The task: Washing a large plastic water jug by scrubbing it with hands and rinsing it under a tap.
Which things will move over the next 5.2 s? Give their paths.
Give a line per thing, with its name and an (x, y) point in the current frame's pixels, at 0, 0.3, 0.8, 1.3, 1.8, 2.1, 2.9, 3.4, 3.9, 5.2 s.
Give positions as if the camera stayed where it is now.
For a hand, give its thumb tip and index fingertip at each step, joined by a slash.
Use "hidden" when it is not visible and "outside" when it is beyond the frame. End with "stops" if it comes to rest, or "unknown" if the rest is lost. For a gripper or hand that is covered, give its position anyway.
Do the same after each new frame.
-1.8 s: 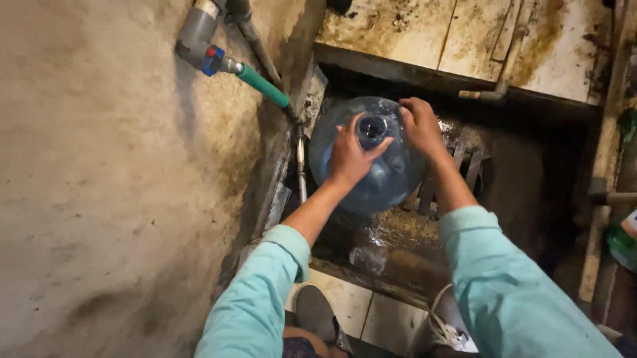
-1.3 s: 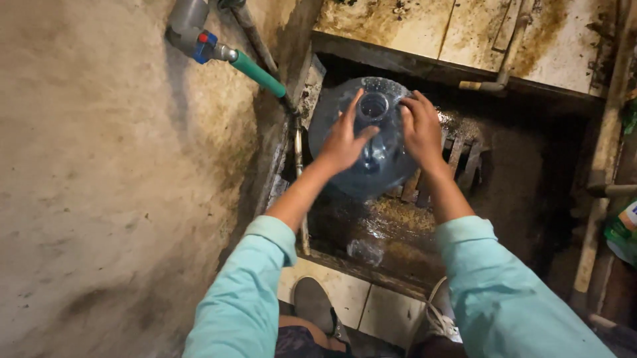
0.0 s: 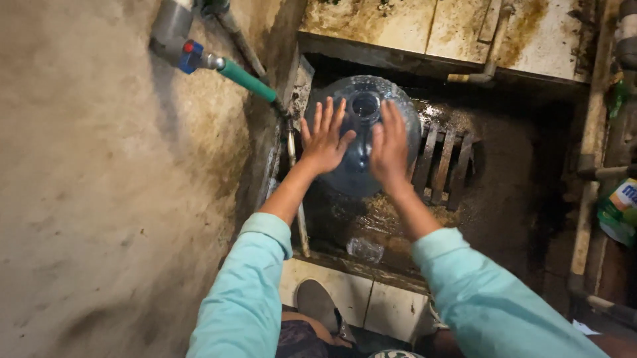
dark green scouring pad: hidden (397, 152) (390, 110) (384, 72) (395, 107) (402, 131) (341, 157) hidden hidden hidden
left hand: (352, 132)/(343, 102) (353, 132)/(340, 100) (352, 134)/(339, 101) (352, 133)/(341, 101) (352, 132)/(341, 101) (352, 132)/(340, 101) (324, 145)/(322, 113) (341, 105)/(331, 91) (343, 94)/(346, 83) (339, 104)/(345, 94)
right hand: (379, 126)/(382, 102) (389, 155)/(401, 132) (350, 90)/(340, 82) (381, 76)/(379, 70) (363, 188)/(363, 165) (401, 136)/(408, 113) (338, 164)/(336, 144) (392, 129)/(393, 105) (391, 125)/(393, 102) (386, 123)/(388, 100)

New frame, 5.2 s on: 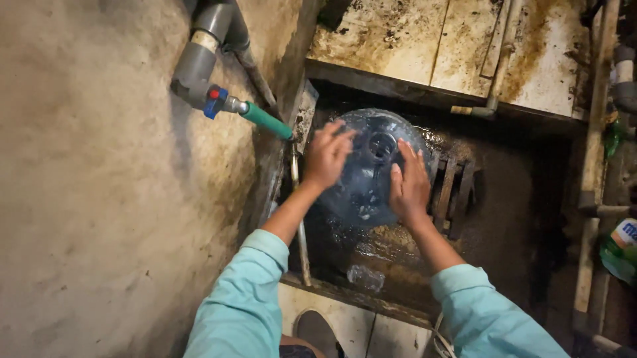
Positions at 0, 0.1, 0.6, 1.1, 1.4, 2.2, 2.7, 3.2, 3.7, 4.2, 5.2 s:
dark green scouring pad: hidden hidden hidden hidden hidden hidden hidden hidden hidden (375, 187) (427, 166)
left hand: (348, 142)/(353, 132) (316, 137)/(322, 128) (362, 158)/(363, 134) (320, 170)/(313, 156) (383, 183)/(366, 157) (332, 196)/(313, 179) (313, 173)/(305, 161) (352, 111)/(349, 109) (336, 122)/(342, 110) (363, 185)/(351, 154) (363, 163)/(362, 141)
right hand: (395, 167)/(399, 145) (394, 166)/(397, 144) (395, 165)/(398, 144) (393, 164)/(398, 143) (394, 166)/(397, 146) (390, 166)/(394, 146) (390, 167)/(395, 147) (394, 168)/(398, 148) (392, 167)/(396, 147) (386, 176)/(393, 153) (416, 168)/(427, 156)

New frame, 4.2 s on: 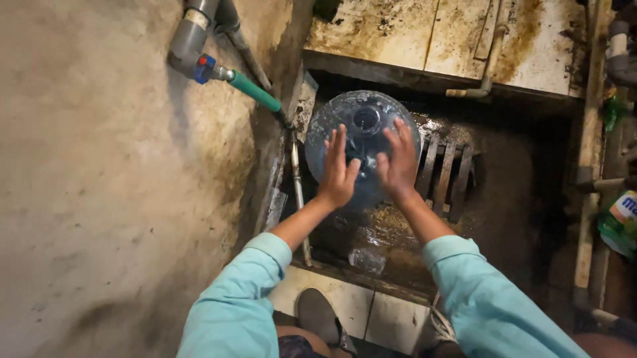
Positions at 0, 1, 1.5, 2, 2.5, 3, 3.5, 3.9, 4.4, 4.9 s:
large clear blue plastic water jug: (362, 148) (365, 144) (368, 140) (369, 138) (362, 135) (356, 134) (366, 138) (371, 139) (367, 142) (359, 145)
dark green scouring pad: (369, 162) (423, 144) (374, 152) (358, 128) (344, 108) (332, 91) (420, 109) (389, 196) (418, 162) (385, 199)
left hand: (358, 160)/(345, 130) (357, 139)/(355, 119) (353, 136)/(358, 113) (357, 136)/(358, 112) (359, 137)/(350, 112) (361, 139)/(350, 108) (379, 142)/(352, 110) (383, 138)/(355, 112) (378, 137)/(348, 113) (373, 121)/(342, 112)
right hand: (380, 151)/(385, 127) (412, 146)/(422, 133) (364, 158)/(380, 135) (369, 175)/(377, 148) (373, 106)/(367, 90) (329, 93)/(331, 90) (413, 109)/(408, 106) (379, 194)/(405, 191) (427, 164)/(414, 151) (378, 200)/(396, 186)

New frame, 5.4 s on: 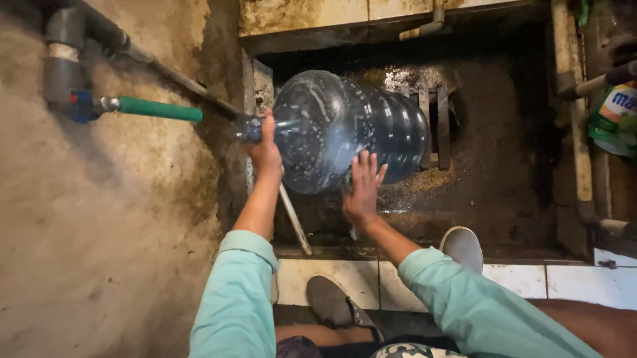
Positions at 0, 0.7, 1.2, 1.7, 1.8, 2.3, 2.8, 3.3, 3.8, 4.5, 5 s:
large clear blue plastic water jug: (340, 132) (338, 139) (337, 134) (336, 135) (334, 133) (334, 136) (330, 137) (330, 138) (334, 139) (333, 143) (331, 148)
dark green scouring pad: (350, 177) (351, 98) (348, 171) (367, 118) (363, 154) (364, 89) (370, 110) (369, 166) (383, 114) (397, 126) (391, 112)
left hand: (271, 117)/(264, 115) (265, 118)/(256, 119) (264, 114)/(252, 120) (263, 113)/(251, 119) (262, 108)/(250, 119) (258, 116)/(248, 123) (254, 122)/(249, 124) (251, 120)/(243, 126) (256, 124)/(253, 126) (252, 124)/(251, 128) (255, 128)/(250, 132)
right hand: (341, 183)/(354, 157) (348, 102)/(342, 89) (343, 175)/(348, 146) (361, 120)/(365, 100) (360, 151)/(368, 126) (361, 96)/(357, 89) (368, 112)/(365, 97) (367, 173)/(367, 141) (377, 118)/(380, 103) (393, 129)/(393, 115) (386, 116)/(389, 106)

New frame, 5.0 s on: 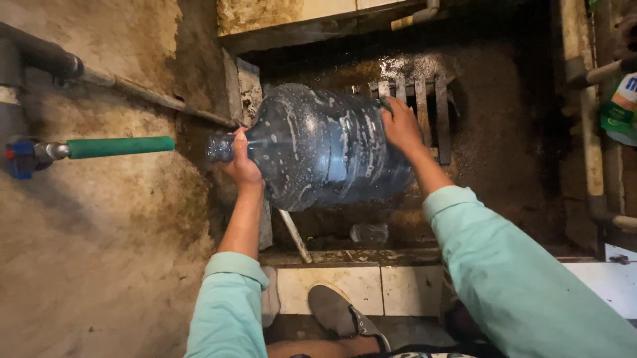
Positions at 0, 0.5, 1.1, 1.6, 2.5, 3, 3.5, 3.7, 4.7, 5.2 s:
large clear blue plastic water jug: (321, 147) (326, 145) (328, 145) (323, 146) (320, 138) (314, 135) (317, 142) stops
dark green scouring pad: (385, 105) (414, 137) (410, 171) (414, 118) (394, 176) (408, 109) (404, 137) (396, 172) (372, 99) (371, 149)
left hand: (241, 131)/(237, 134) (241, 128)/(242, 129) (239, 128)/(239, 131) (242, 126)/(240, 130) (227, 127)/(225, 137) (224, 131)/(232, 141) (229, 128)/(229, 138) (231, 130)/(227, 139) (231, 133)/(227, 140) (230, 128)/(230, 136)
right hand: (380, 110)/(383, 99) (410, 137)/(412, 122) (404, 175)/(414, 152) (409, 119)/(411, 107) (387, 178)/(404, 155) (401, 115)/(407, 100) (405, 139)/(415, 120) (390, 169)/(406, 147) (366, 101)/(368, 90) (362, 153)/(372, 130)

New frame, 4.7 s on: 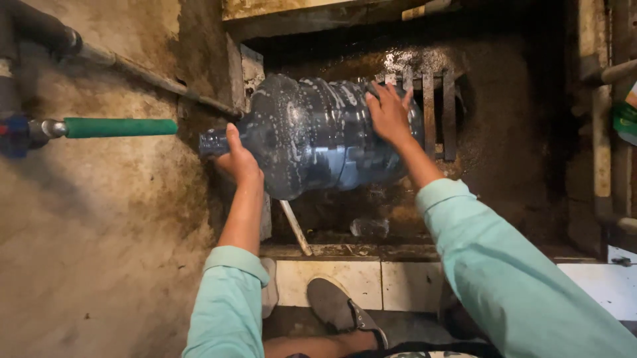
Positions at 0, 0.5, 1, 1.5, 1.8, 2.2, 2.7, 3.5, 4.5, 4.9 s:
dark green scouring pad: (374, 92) (373, 143) (348, 175) (348, 112) (335, 164) (336, 140) (338, 110) (380, 130) (421, 121) (427, 128)
right hand: (368, 95)/(370, 84) (364, 147)/(375, 124) (337, 185)/(350, 154) (342, 116)/(341, 98) (329, 169)/(338, 144) (323, 139)/(320, 110) (334, 112)/(333, 89) (373, 132)/(379, 111) (409, 130)/(413, 111) (420, 128)/(428, 123)

